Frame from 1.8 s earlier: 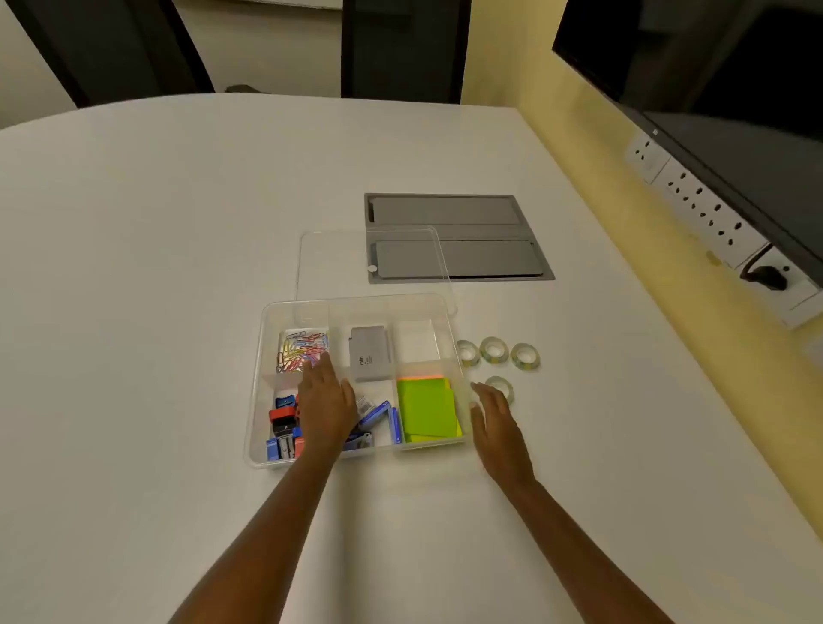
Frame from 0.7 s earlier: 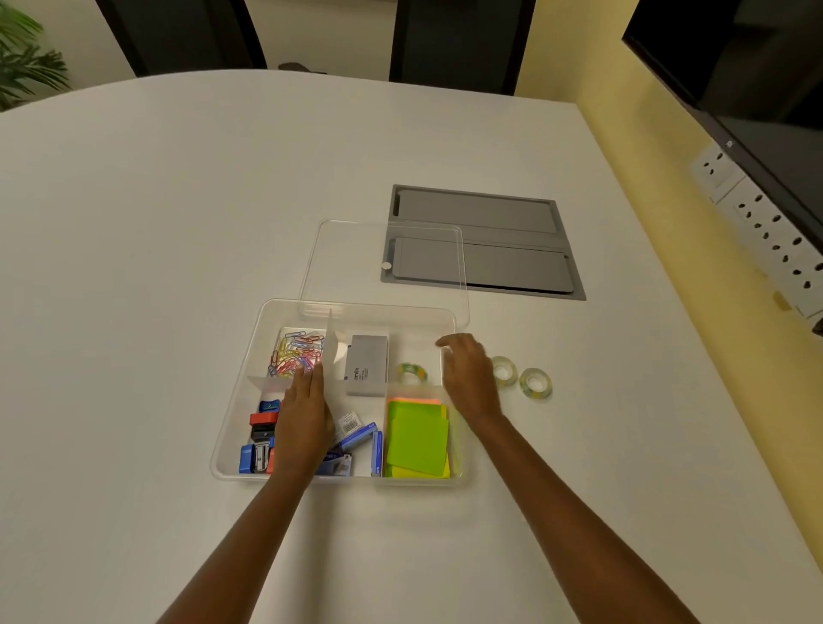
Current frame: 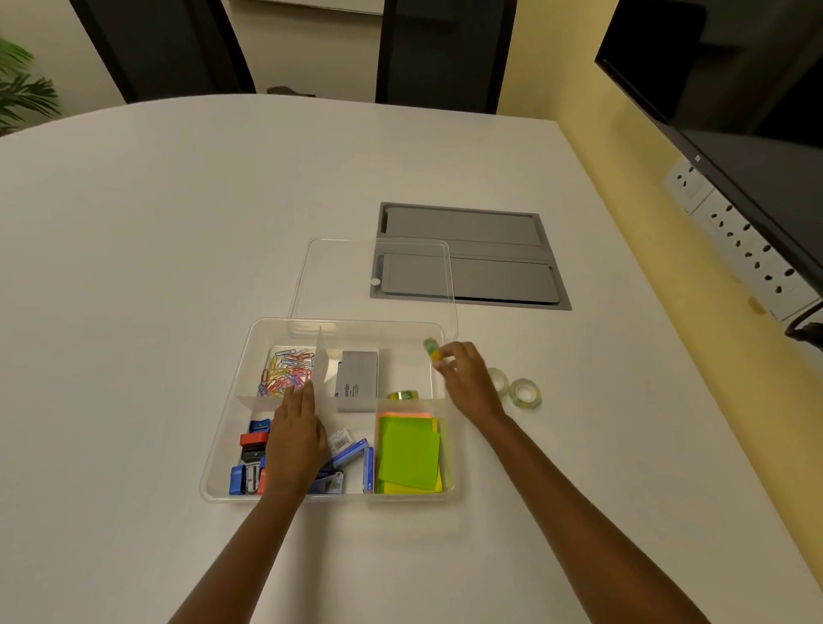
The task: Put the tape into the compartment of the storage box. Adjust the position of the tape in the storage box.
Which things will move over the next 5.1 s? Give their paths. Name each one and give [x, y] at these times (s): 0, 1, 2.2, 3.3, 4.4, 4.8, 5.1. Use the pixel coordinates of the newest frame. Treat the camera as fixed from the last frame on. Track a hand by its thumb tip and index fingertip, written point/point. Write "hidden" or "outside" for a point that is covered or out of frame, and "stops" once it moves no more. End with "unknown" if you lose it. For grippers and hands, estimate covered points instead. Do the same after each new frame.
clear compartment storage box: [332, 409] [332, 409] [332, 409] [328, 449] [339, 446] stops
small clear tape roll: [435, 350] [402, 415] stops
small clear tape roll: [496, 381] [443, 345] [384, 384] stops
small clear tape roll: [525, 394] [525, 394] [476, 373] [410, 404] [403, 399] [402, 398] [397, 390]
left hand: [317, 420]/[306, 388] [325, 415]/[317, 379] [323, 421]/[318, 387] [285, 433]/[292, 431] [251, 428]/[239, 394] stops
right hand: [439, 361]/[441, 357] [446, 356]/[448, 352] [470, 382]/[474, 360] [445, 435]/[453, 408] [421, 403]/[410, 366] [421, 402]/[413, 377] [440, 442]/[427, 416]

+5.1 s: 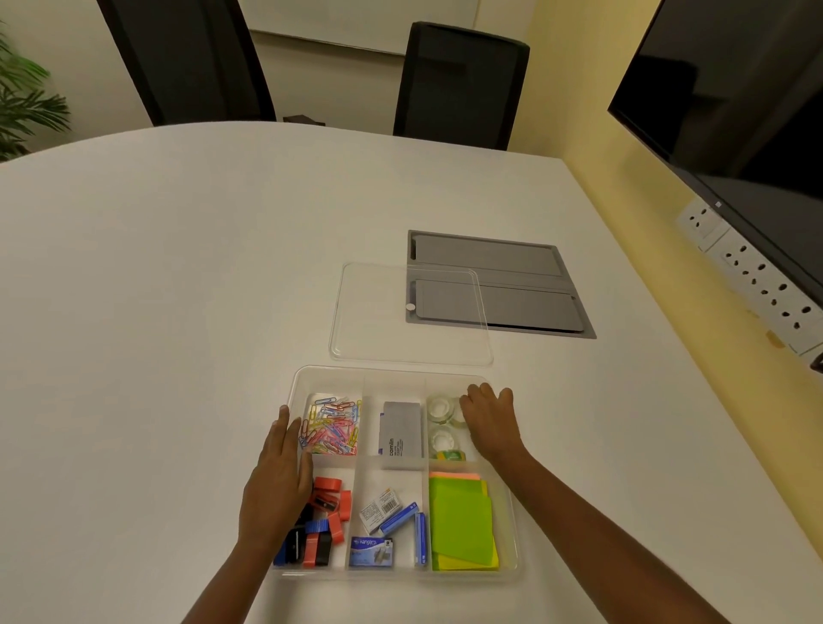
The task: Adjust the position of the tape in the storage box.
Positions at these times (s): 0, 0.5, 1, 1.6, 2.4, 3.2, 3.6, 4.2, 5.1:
small clear tape roll: [449, 455] [449, 455] [448, 456] [467, 441] hidden [463, 465] [474, 472] [473, 470] [472, 465]
small clear tape roll: [440, 408] [440, 408] [440, 408] [440, 408] [440, 408] [440, 408] [440, 408] [440, 408] [467, 427]
right hand: [489, 467]/[477, 441] [475, 437]/[462, 428] [454, 433]/[449, 434] [492, 425]/[474, 425] [457, 432]/[430, 419] [476, 457]/[451, 441] [470, 449]/[463, 442] [469, 454]/[454, 448] [498, 481]/[486, 452]

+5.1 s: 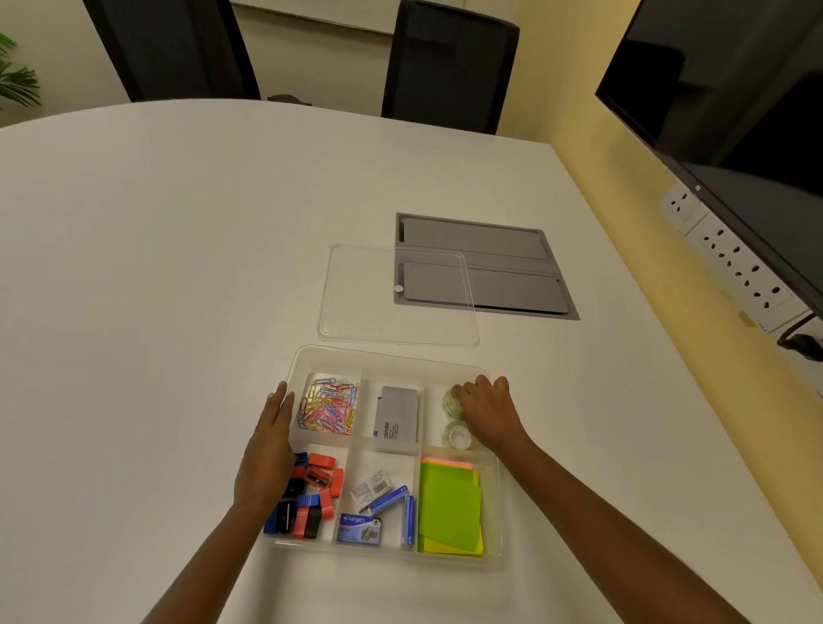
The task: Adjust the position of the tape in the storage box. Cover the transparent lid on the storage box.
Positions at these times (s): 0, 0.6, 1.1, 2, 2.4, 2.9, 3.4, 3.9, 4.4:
clear compartment storage box: [383, 449] [383, 449] [383, 449] [383, 449] [387, 444] [398, 412] [394, 407] stops
transparent plastic lid: [399, 293] [399, 293] [399, 293] [399, 293] [399, 293] [399, 293] [399, 293] [400, 285] [406, 253]
small clear tape roll: [453, 403] [446, 395] [451, 384] [458, 366] stops
left hand: [296, 435]/[286, 389] [299, 436]/[285, 387] [291, 439]/[288, 388] [295, 447]/[303, 402] [297, 449]/[295, 399] [309, 423]/[305, 375] [310, 348]/[313, 324] [318, 284]/[320, 302] [311, 282]/[316, 267]
right hand: [483, 454]/[471, 427] [455, 390]/[440, 379] [458, 408]/[443, 398] [452, 419]/[439, 420] [488, 432]/[497, 399] [491, 413]/[496, 381] [500, 351]/[499, 339] [483, 326]/[475, 326] [494, 270]/[491, 263]

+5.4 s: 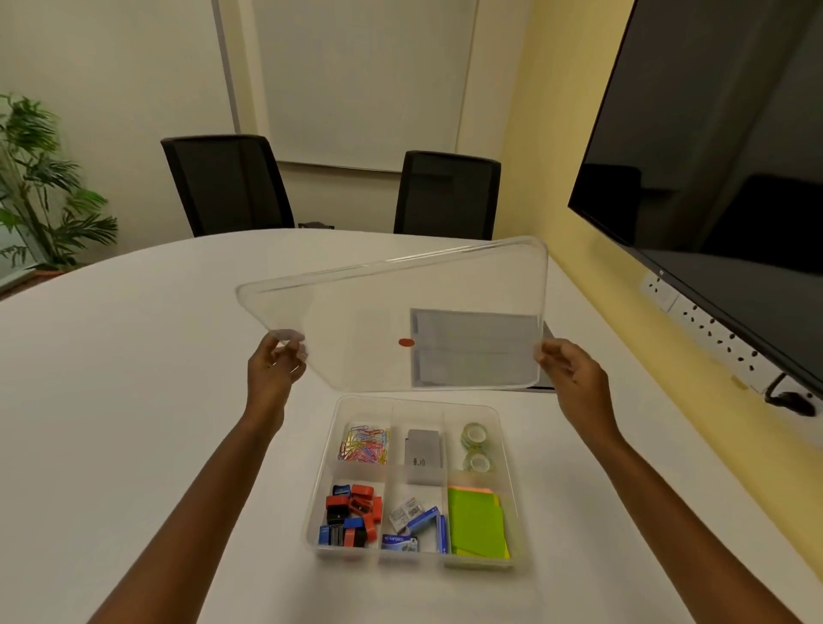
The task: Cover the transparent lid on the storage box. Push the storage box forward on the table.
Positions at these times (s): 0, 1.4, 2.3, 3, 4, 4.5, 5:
transparent plastic lid: [411, 322] [418, 464] [417, 474] [415, 473] [418, 470] [419, 472] [419, 477]
left hand: [296, 348]/[305, 341] [316, 474]/[327, 479] [323, 508]/[316, 506] [398, 525]/[370, 476] [342, 487]/[316, 464] [343, 460]/[327, 439] [353, 440]/[337, 415]
right hand: [536, 351]/[533, 342] [522, 495]/[514, 485] [517, 531]/[515, 547] [406, 548]/[432, 540] [486, 523]/[509, 488] [483, 475]/[502, 447] [477, 432]/[492, 408]

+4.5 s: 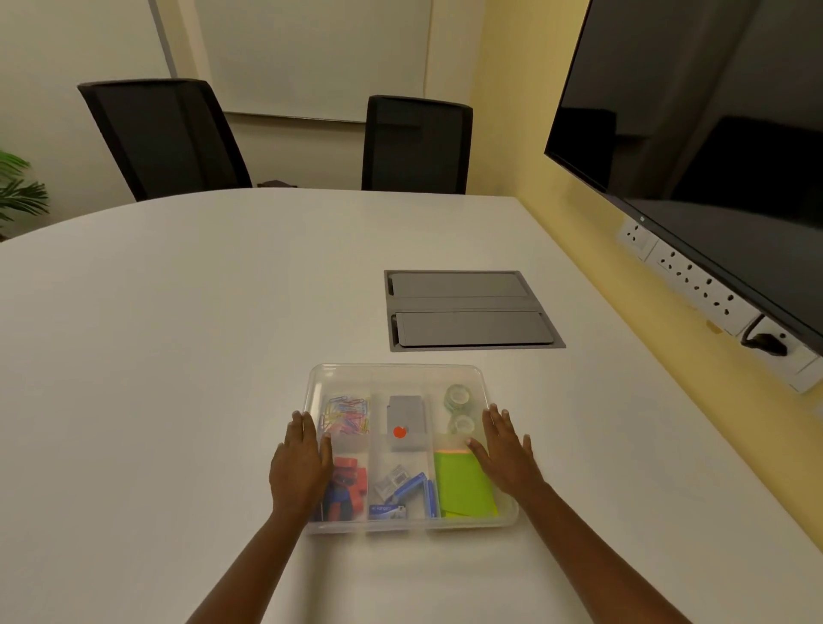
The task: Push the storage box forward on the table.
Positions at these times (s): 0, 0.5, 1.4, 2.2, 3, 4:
clear compartment storage box: [404, 448] [404, 448] [404, 448] [403, 449] [403, 421] [403, 393]
transparent plastic lid: [404, 440] [403, 443] [402, 445] [403, 444] [403, 413] [403, 386]
left hand: [322, 436]/[303, 415] [332, 413]/[313, 389] [341, 384]/[323, 362] [317, 397]/[300, 379] [307, 419]/[317, 428] [380, 425]/[366, 397]
right hand: [469, 438]/[487, 408] [461, 395]/[475, 369] [461, 394]/[473, 367] [478, 418]/[492, 394] [494, 431]/[495, 426] [418, 426]/[427, 396]

